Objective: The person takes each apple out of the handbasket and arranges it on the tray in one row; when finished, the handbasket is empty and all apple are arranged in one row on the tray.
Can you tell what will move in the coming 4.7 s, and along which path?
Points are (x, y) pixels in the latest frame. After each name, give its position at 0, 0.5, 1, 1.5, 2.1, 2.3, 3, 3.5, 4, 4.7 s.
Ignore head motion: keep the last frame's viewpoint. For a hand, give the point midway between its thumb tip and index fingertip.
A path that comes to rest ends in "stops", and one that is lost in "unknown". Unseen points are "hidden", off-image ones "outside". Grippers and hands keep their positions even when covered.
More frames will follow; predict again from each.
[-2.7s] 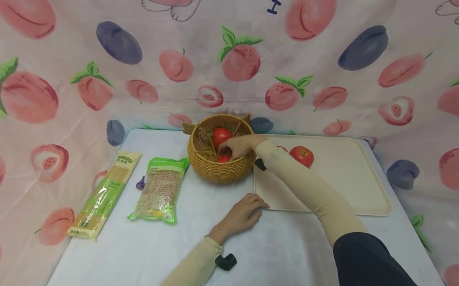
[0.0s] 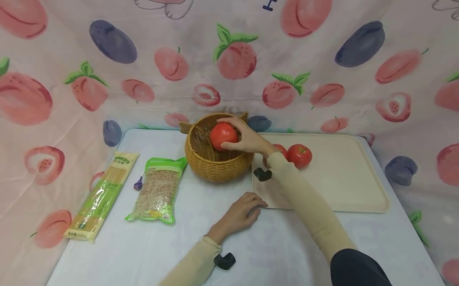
red apple: (224, 136) (230, 133) (237, 136) (247, 142) (262, 152) (265, 153) (282, 152) (293, 151) (303, 150) (319, 149)
right hand: (221, 133) (228, 129) (235, 132) (248, 138) (261, 149) (264, 150) (280, 148) (289, 148) (302, 145) (318, 144)

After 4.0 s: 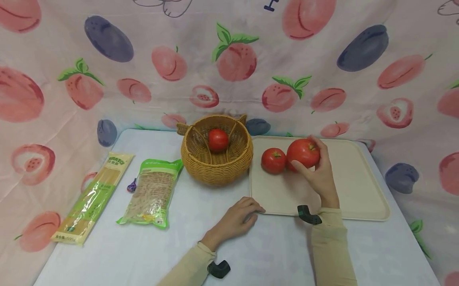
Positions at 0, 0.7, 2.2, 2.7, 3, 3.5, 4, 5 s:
red apple: (303, 154) (319, 154) (331, 165) (328, 163) (326, 163) stops
right hand: (302, 149) (318, 148) (331, 158) (329, 158) (327, 158) (324, 158) (324, 158) (326, 148)

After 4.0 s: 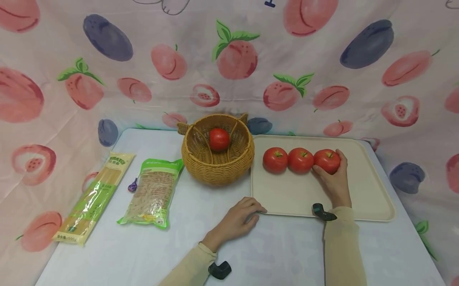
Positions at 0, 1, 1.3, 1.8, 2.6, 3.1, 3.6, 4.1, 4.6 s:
right hand: (327, 157) (329, 148) (316, 146) (290, 141) (252, 136) (237, 138) (226, 138) (217, 141) (215, 143)

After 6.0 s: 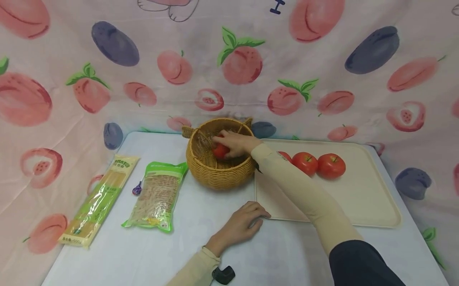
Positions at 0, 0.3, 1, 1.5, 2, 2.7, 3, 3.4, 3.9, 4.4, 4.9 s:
red apple: (222, 149) (221, 147) (222, 138) (229, 133) (245, 130) (271, 133) (281, 135) (297, 139) (314, 146) (325, 152) (336, 157)
right hand: (220, 152) (218, 151) (220, 139) (228, 134) (245, 131) (271, 135) (281, 138) (296, 141) (313, 146) (326, 152) (337, 152)

